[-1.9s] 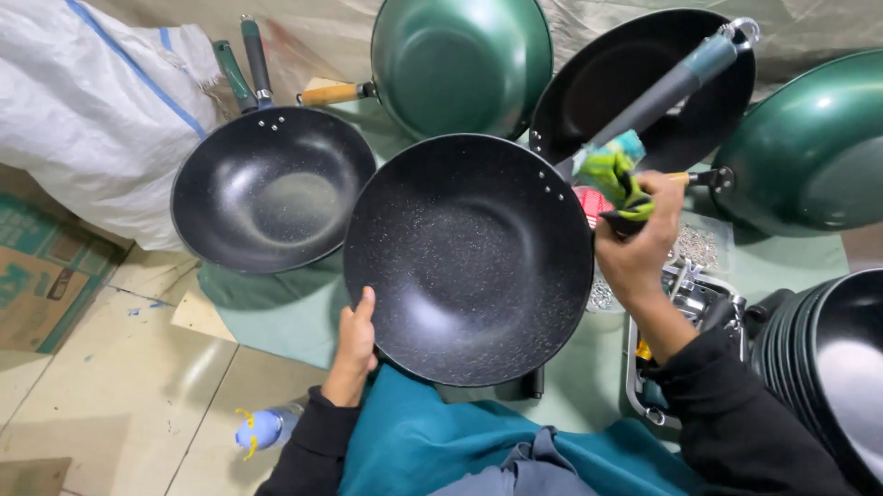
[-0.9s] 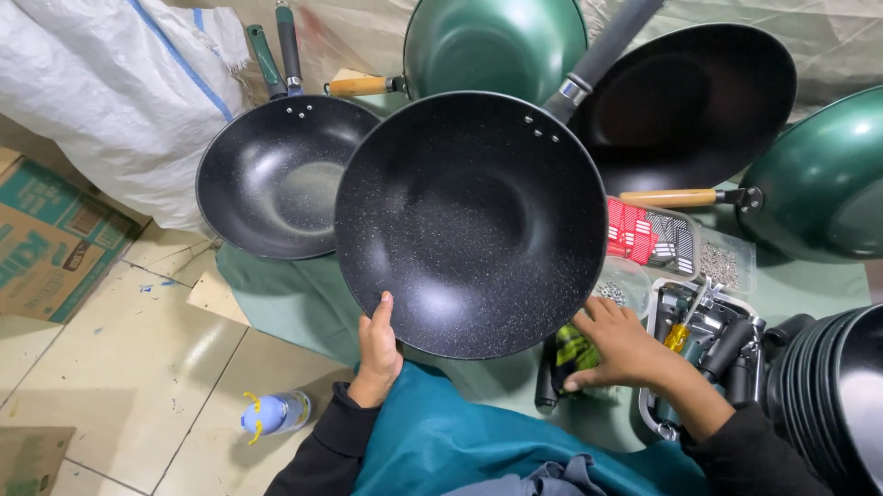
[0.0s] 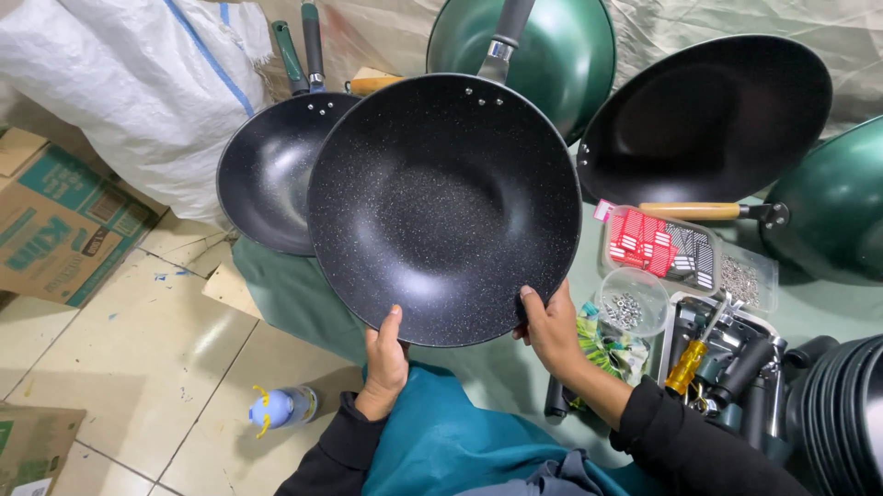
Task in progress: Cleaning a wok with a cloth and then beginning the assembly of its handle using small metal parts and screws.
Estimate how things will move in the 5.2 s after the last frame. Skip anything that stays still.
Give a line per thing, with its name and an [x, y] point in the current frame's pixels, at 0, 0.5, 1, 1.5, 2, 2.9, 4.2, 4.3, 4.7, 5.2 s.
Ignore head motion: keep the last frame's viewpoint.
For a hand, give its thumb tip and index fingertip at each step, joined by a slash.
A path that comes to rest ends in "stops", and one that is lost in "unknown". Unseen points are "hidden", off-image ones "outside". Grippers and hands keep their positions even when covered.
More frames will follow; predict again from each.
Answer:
black speckled wok with grey handle: [444, 211] [395, 227] [312, 186] [297, 161] [303, 164] [308, 170] [434, 217] stops
left hand: [396, 324]/[392, 312] [319, 315]/[326, 355] [251, 278]/[280, 311] [248, 240]/[275, 270] [252, 236]/[276, 264] [254, 238]/[276, 261] [388, 281]/[396, 297] [437, 290]/[443, 308] [615, 350]/[608, 373] [784, 439]/[760, 455]
right hand: [529, 288]/[536, 284] [505, 278]/[505, 264] [436, 202]/[435, 206] [415, 166]/[418, 170] [412, 172]/[422, 174] [411, 173]/[422, 179] [464, 235]/[466, 244] [504, 263]/[504, 274] [684, 365]/[677, 374] [831, 469]/[810, 468]

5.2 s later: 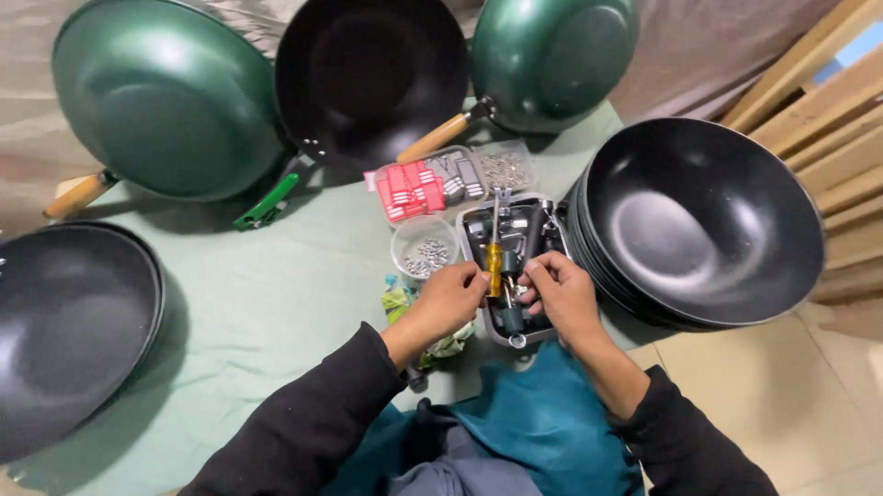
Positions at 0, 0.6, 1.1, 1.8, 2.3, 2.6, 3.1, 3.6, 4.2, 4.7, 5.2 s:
black wok without handle: [705, 220] [705, 220] [622, 199] [612, 199] [612, 200] [614, 201] [615, 199] [606, 174] [489, 137] [359, 164] [238, 234]
left hand: [483, 275]/[486, 296] [563, 244]/[557, 273] [556, 251]/[555, 272] [559, 246]/[548, 264] [562, 239]/[544, 254] [555, 238]/[540, 259] [552, 239]/[546, 261] [531, 241]/[535, 262] [444, 250]/[463, 269] [352, 285]/[379, 306] [266, 348]/[293, 364]
right hand: [530, 265]/[524, 273] [619, 274]/[590, 292] [612, 275]/[590, 290] [614, 271]/[587, 289] [606, 273]/[583, 287] [604, 276]/[583, 287] [603, 276]/[582, 286] [597, 267]/[577, 280] [514, 247]/[505, 267] [421, 267]/[418, 289] [330, 315]/[330, 338]

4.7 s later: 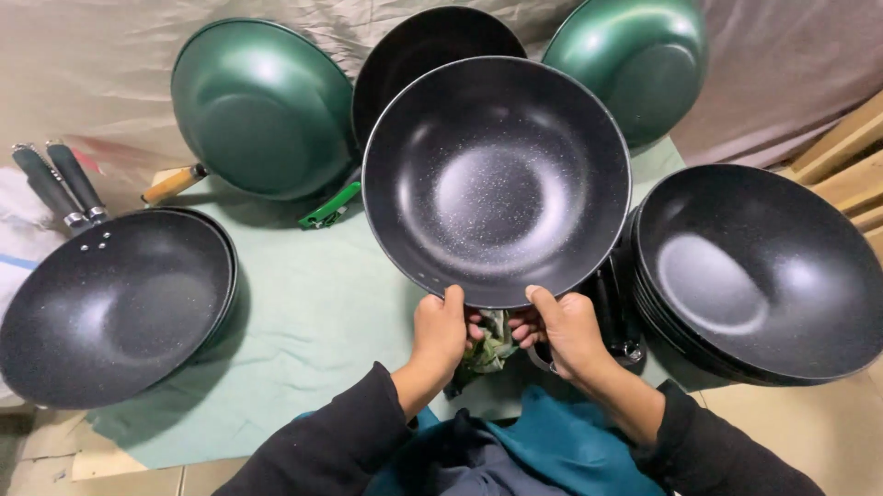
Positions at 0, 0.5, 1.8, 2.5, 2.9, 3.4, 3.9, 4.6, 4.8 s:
black wok without handle: [497, 182] [382, 222] [341, 275] [342, 282] [342, 280] [345, 284] [347, 292] stops
left hand: [460, 294]/[479, 320] [367, 329]/[386, 350] [323, 370]/[336, 386] [318, 363]/[334, 388] [315, 365]/[322, 371] [290, 368]/[290, 374] [245, 327]/[247, 330] [266, 347]/[257, 339] [254, 333]/[248, 332]
right hand: [528, 292]/[519, 313] [429, 314]/[424, 336] [378, 348]/[375, 384] [369, 355]/[369, 390] [354, 373]/[358, 390] [347, 386]/[341, 379] [315, 398]/[280, 387] [365, 387]/[374, 378] [348, 395]/[357, 387]

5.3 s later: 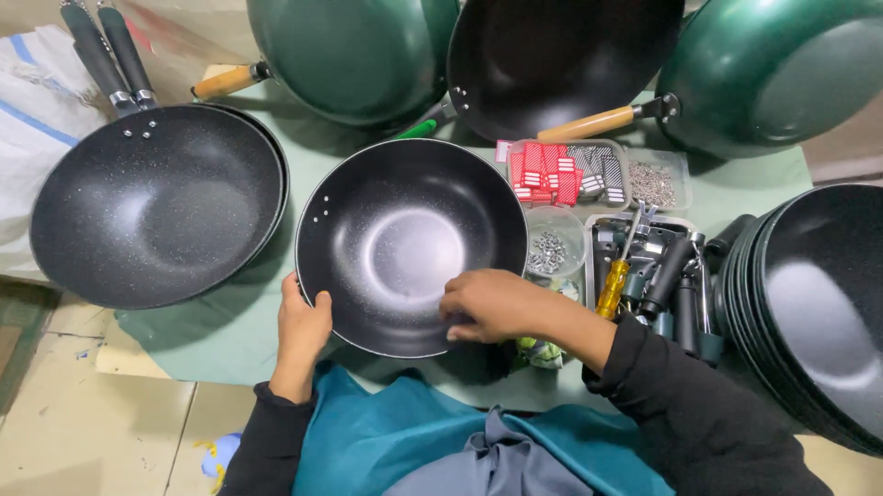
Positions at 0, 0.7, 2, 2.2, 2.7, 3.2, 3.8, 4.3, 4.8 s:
left hand: [325, 292]/[303, 275] [327, 312]/[291, 270] [329, 305]/[301, 268] [336, 300]/[318, 260] [526, 239]/[542, 217] [632, 263]/[631, 254] [636, 255]/[628, 256] [629, 264]/[627, 256] [633, 267]/[631, 245]
right hand: [452, 332]/[451, 321] [464, 343]/[464, 341] [526, 341]/[522, 349] [533, 335]/[530, 341] [632, 252]/[627, 257] [649, 255]/[643, 255] [637, 259]/[638, 245] [633, 251]/[634, 246] [638, 243]/[639, 228]

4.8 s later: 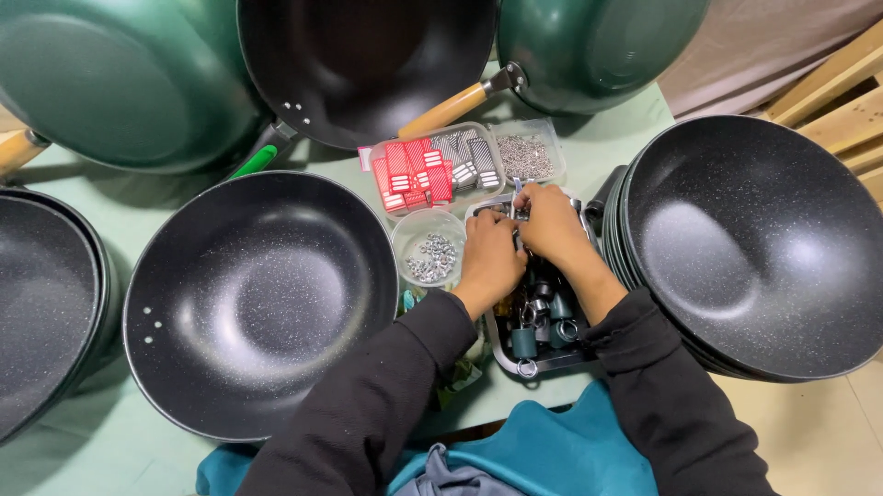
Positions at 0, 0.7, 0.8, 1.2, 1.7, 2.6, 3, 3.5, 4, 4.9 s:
metal handle bracket: hidden [503, 213] [505, 211] [496, 206] [497, 196] [517, 201] [516, 201] [505, 185] [506, 185] [508, 202]
left hand: [519, 253]/[514, 229] [502, 227]/[498, 208] [501, 226]/[499, 205] [495, 216]/[488, 196] [488, 209]/[483, 194] [519, 212]/[523, 196] [515, 218]/[524, 198] [496, 186]/[504, 188] [493, 181]/[507, 177] [499, 202]/[504, 172]
right hand: [521, 226]/[519, 209] [523, 190]/[518, 186] [546, 180]/[534, 168] [520, 187]/[518, 173] [503, 197]/[513, 160] [533, 166]/[524, 173] [528, 164]/[522, 171] [502, 196]/[526, 146] [499, 192]/[509, 168] [525, 168]/[519, 174]

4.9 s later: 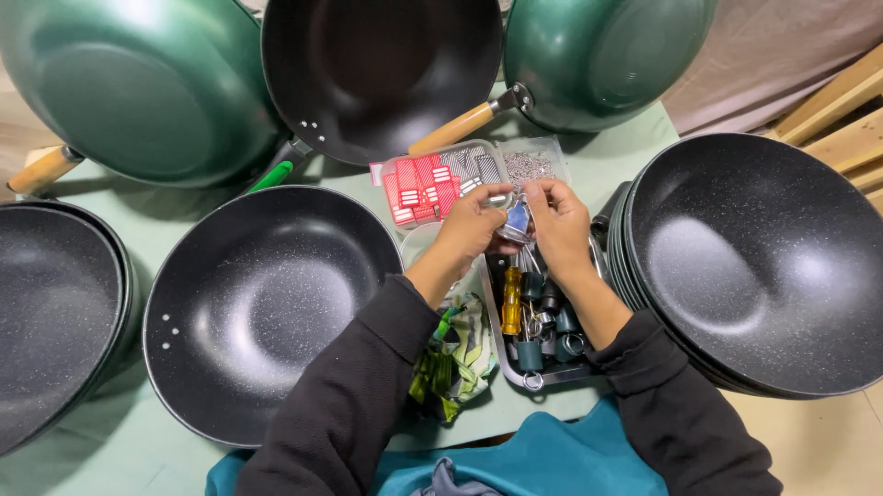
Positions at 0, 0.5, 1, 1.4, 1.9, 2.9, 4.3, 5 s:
metal handle bracket: [513, 216] [514, 190] [515, 190] [518, 196] [512, 212] [507, 204] [469, 198] [454, 193]
left hand: [504, 216]/[510, 188] [495, 196]/[517, 204] [504, 202]/[513, 203] [504, 200]/[513, 202] [498, 215]/[505, 188] [501, 200]/[497, 190] [460, 195]/[461, 196] [435, 179]/[447, 162]
right hand: [530, 184]/[524, 190] [524, 201]/[511, 214] [518, 214]/[509, 216] [509, 202]/[511, 217] [529, 174]/[531, 166] [540, 186]/[520, 193] [491, 192]/[486, 184] [452, 232]/[485, 194]

